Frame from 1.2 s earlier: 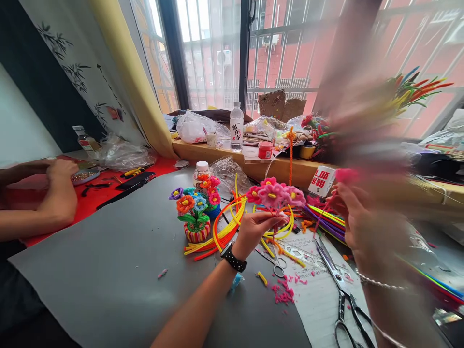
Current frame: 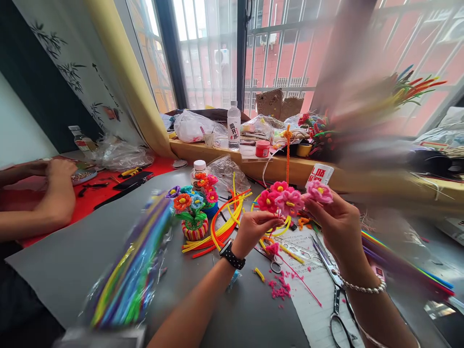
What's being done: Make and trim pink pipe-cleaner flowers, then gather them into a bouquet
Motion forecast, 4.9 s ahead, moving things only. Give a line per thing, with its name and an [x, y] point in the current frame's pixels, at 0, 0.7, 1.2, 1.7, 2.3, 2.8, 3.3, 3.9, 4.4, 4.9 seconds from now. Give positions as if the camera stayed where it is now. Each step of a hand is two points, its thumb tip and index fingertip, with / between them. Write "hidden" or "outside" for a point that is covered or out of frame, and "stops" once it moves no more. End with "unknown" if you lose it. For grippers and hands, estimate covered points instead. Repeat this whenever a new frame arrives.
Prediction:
bouquet of pink pipe-cleaner flowers: [280, 200] [285, 217] [288, 218] [293, 224] [291, 221] [290, 212] [284, 211] [274, 205] [274, 198] [273, 196]
light pink pipe-cleaner flower: [319, 192] [343, 179] [313, 187] [305, 193] [305, 198] [305, 195] [301, 195] [287, 186] stops
left hand: [282, 223]/[283, 221] [280, 223]/[281, 226] [279, 223]/[277, 232] [279, 225]/[285, 232] [281, 226]/[272, 237] [282, 225]/[279, 231] [279, 223]/[276, 232] [274, 218]/[274, 224] [279, 220]/[281, 223] [277, 219]/[280, 225]
right hand: [305, 200]/[305, 197] [329, 186]/[331, 182] [301, 201]/[299, 198] [296, 208]/[291, 200] [311, 206]/[306, 194] [310, 199]/[309, 191] [307, 200]/[304, 189] [293, 215]/[281, 205] [274, 211]/[278, 219] [271, 214]/[272, 217]

